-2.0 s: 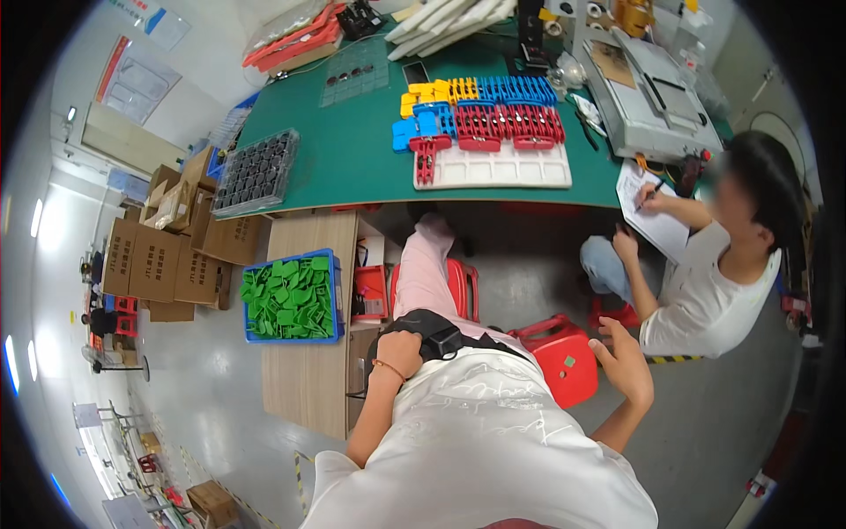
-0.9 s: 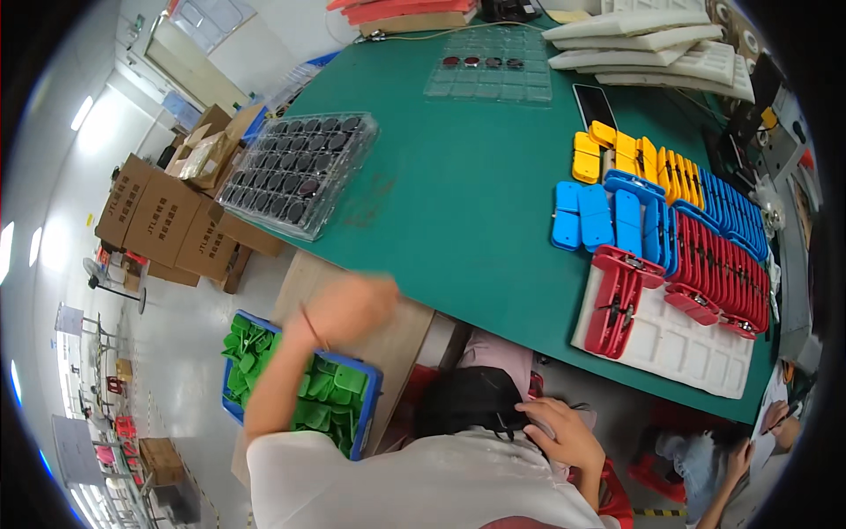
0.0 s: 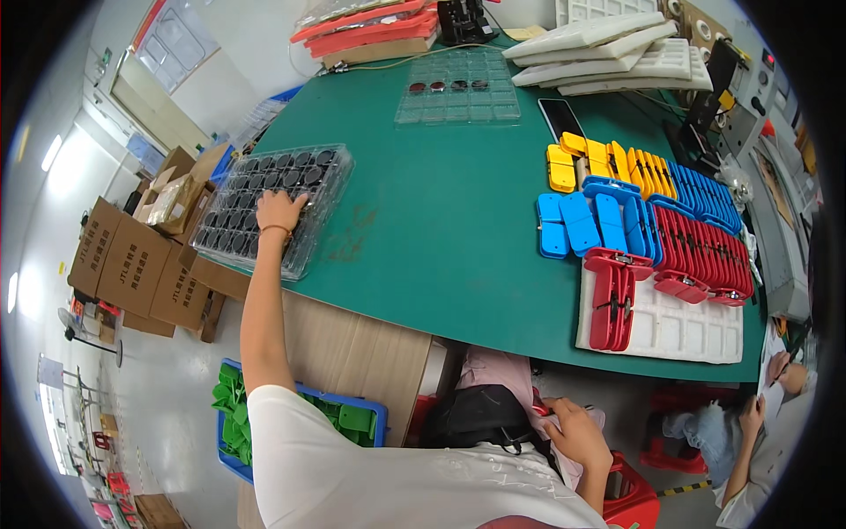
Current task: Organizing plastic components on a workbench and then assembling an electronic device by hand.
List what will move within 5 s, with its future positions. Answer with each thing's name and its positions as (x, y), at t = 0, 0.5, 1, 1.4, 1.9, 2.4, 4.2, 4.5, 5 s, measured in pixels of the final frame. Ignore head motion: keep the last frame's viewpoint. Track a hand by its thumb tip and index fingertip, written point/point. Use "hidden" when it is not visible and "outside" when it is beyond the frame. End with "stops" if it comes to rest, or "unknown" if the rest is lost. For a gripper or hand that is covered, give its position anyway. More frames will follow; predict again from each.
clear plastic tray stack of black discs: (271, 209) (271, 209) (272, 210) (272, 209) (270, 211) (271, 210) (392, 327) (372, 354) (387, 441)
left hand: (305, 200)/(285, 202) (261, 256)/(276, 277) (258, 240)/(240, 256) (260, 244)/(238, 258) (264, 241)/(260, 252) (263, 254)/(266, 260) (282, 296)/(291, 301) (258, 351)/(265, 336) (286, 499)/(294, 496)
right hand: (545, 423)/(549, 404) (556, 419)/(558, 398) (547, 420)/(551, 402) (542, 417)/(548, 398) (461, 411)/(445, 391) (300, 220)/(323, 230) (521, 386)/(501, 372) (542, 376)/(527, 356) (510, 351)/(480, 337)

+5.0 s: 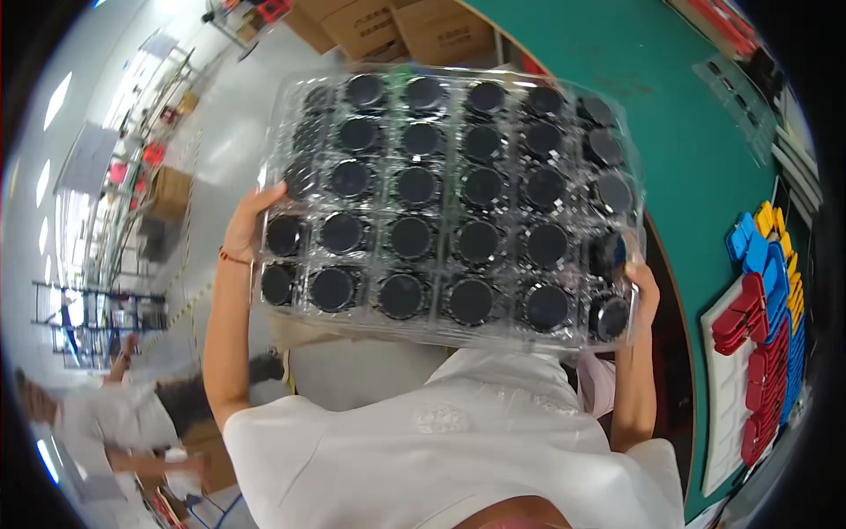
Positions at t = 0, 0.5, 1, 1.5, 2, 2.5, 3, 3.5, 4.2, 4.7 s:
clear plastic tray stack of black discs: (447, 205) (325, 352) (267, 335) (266, 317) (270, 310) (284, 276) (291, 252) (306, 239) (316, 233) (319, 232)
blue bin of green plastic parts: (372, 151) (372, 151) (372, 151) (372, 151) (372, 151) (372, 151) (427, 178) (418, 179) stops
left hand: (279, 185)/(290, 192) (252, 404)/(260, 399) (280, 409)/(283, 403) (274, 386)/(280, 379) (307, 377)/(312, 364) (311, 348)/(316, 337) (318, 326)/(334, 320) (322, 324)/(343, 318) (322, 322)/(330, 308) (321, 324)/(329, 312)
right hand: (632, 265)/(612, 229) (413, 281)/(394, 257) (349, 270)/(353, 270) (336, 240)/(352, 212) (419, 301)/(398, 267) (537, 225)/(532, 192) (544, 220)/(540, 199) (527, 242)/(530, 229) (523, 252)/(524, 232) (526, 243)/(525, 230)

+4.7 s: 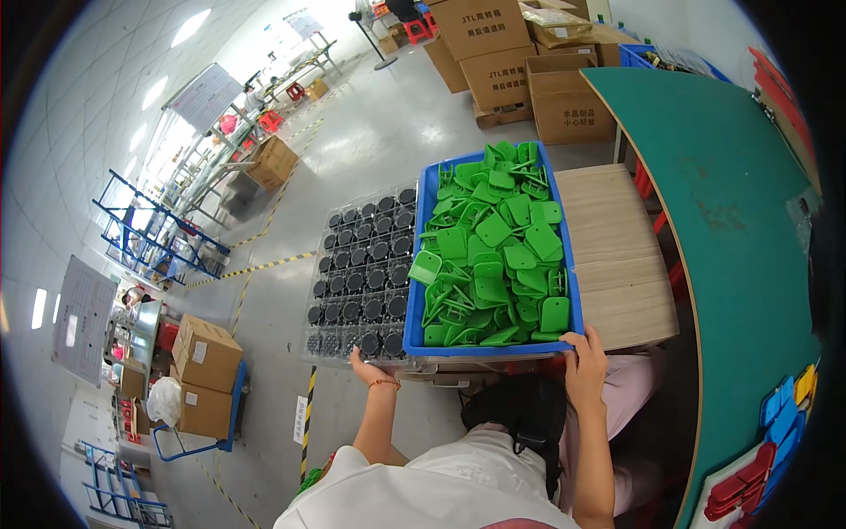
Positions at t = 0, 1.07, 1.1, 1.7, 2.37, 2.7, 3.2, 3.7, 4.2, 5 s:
clear plastic tray stack of black discs: (369, 275) (371, 274) (370, 275) (371, 276) (358, 274) (381, 288) stops
blue bin of green plastic parts: (490, 251) (492, 252) (491, 252) (494, 252) (490, 256) (506, 263) stops
printed paper forms: hidden hidden hidden (751, 295) (751, 295) (751, 295) (751, 295) (754, 286) (729, 298) (632, 411)
black pen: hidden hidden hidden (755, 303) (755, 303) (755, 303) (755, 303) (755, 303) (733, 315) (628, 441)
left hand: (354, 346)/(367, 338) (352, 347)/(365, 338) (352, 347)/(365, 338) (351, 348)/(365, 339) (344, 343)/(359, 332) (362, 342)/(364, 328) (468, 228)/(470, 206) (712, 233)/(701, 217) (670, 238)/(683, 219) (555, 373)/(575, 339)
right hand: (566, 350)/(569, 338) (561, 352)/(564, 341) (561, 351)/(564, 341) (571, 345)/(568, 341) (550, 347)/(549, 332) (569, 398)/(585, 365) (699, 376)/(717, 357) (721, 315)/(741, 312) (713, 352)/(720, 340) (626, 489)/(640, 473)

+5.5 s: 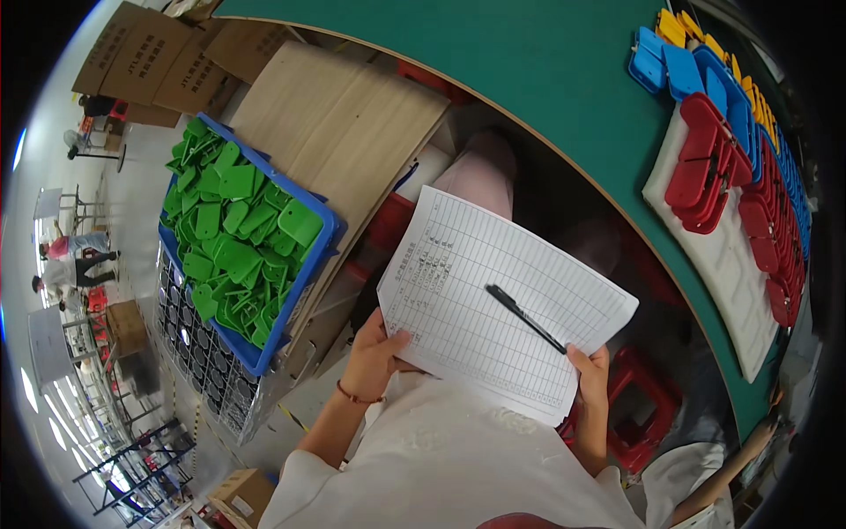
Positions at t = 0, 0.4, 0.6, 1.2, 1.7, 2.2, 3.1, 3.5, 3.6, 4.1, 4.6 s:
printed paper forms: (500, 304) (474, 263) (449, 250) (379, 241) (383, 228) (373, 219) stops
black pen: (526, 319) (496, 260) (468, 242) (385, 217) hidden hidden hidden hidden hidden hidden hidden
small black device: hidden hidden hidden hidden hidden hidden (576, 290) (576, 290) (576, 290) (576, 290) (552, 310)
left hand: (408, 334)/(409, 305) (381, 294)/(384, 278) (380, 300)/(374, 278) (393, 326)/(386, 297) (392, 326)/(384, 298) (402, 313)/(402, 288) (540, 284)/(539, 280) (518, 263)/(509, 252) (529, 242)/(520, 236) (475, 231)/(476, 225) (527, 264)/(524, 256)
right hand: (570, 348)/(571, 327) (535, 292)/(534, 270) (504, 269)/(503, 247) (383, 223)/(387, 199) (379, 254)/(383, 253) (419, 241)/(406, 229) (606, 389)/(621, 393) (567, 433)/(579, 439) (577, 440)/(588, 446) (582, 424)/(581, 423) (589, 436)/(590, 437)

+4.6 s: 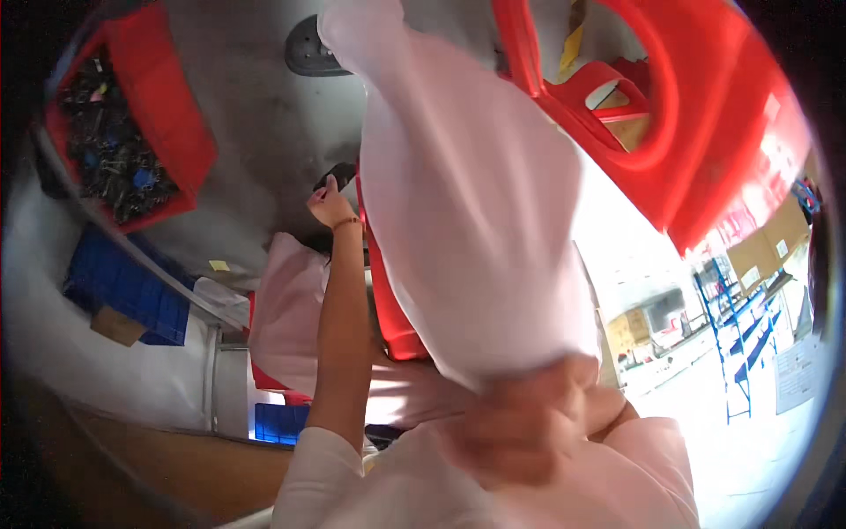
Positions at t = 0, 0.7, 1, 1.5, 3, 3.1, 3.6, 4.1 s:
small black device: (336, 177) outside (486, 515) (466, 524) outside outside outside hidden
left hand: (331, 180)/(329, 191) (454, 463)/(425, 467) (468, 401)/(433, 404) (470, 434)/(444, 435) (460, 443)/(452, 442) (454, 456)/(448, 454) (483, 480)/(477, 484) (461, 491)/(460, 491)
right hand: (455, 431)/(460, 416) (462, 443)/(427, 455) (486, 426)/(452, 412) (483, 445)/(450, 437) (537, 470)/(509, 490) (522, 469)/(496, 484) (511, 450)/(498, 466) (532, 473)/(513, 489)

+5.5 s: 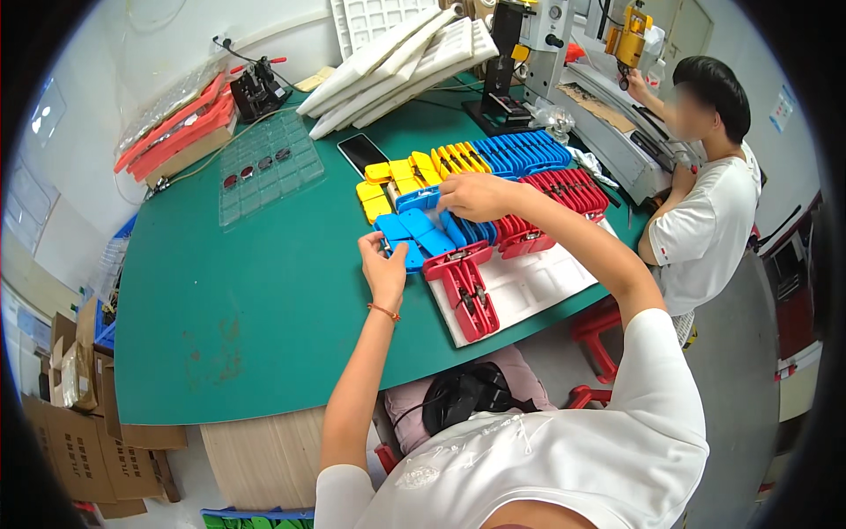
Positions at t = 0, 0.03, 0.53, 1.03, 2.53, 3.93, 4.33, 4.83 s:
blue plastic clip: (398, 242) (401, 242) (401, 243) (414, 226) (433, 229) stops
blue plastic clip: (426, 233) (426, 233) (437, 242) (439, 236) (448, 224) stops
yellow plastic clip: (373, 202) (373, 202) (373, 202) (373, 202) (376, 168) (403, 183) stops
yellow plastic clip: (381, 172) (381, 172) (381, 172) (381, 172) (403, 168) (419, 184) (416, 186) (414, 191)
left hand: (401, 246)/(380, 238) (404, 244)/(382, 236) (399, 238)/(376, 231) (417, 232)/(395, 216) (382, 181)/(361, 159) (403, 178)/(391, 168) (382, 186)/(383, 180) (365, 181)/(363, 162)
right hand: (455, 215)/(445, 214) (454, 218)/(448, 215) (448, 244)/(421, 244) (459, 224)/(442, 232) (439, 171)/(422, 176) (425, 176)/(406, 166) (423, 181)/(395, 175) (420, 188)/(395, 187)

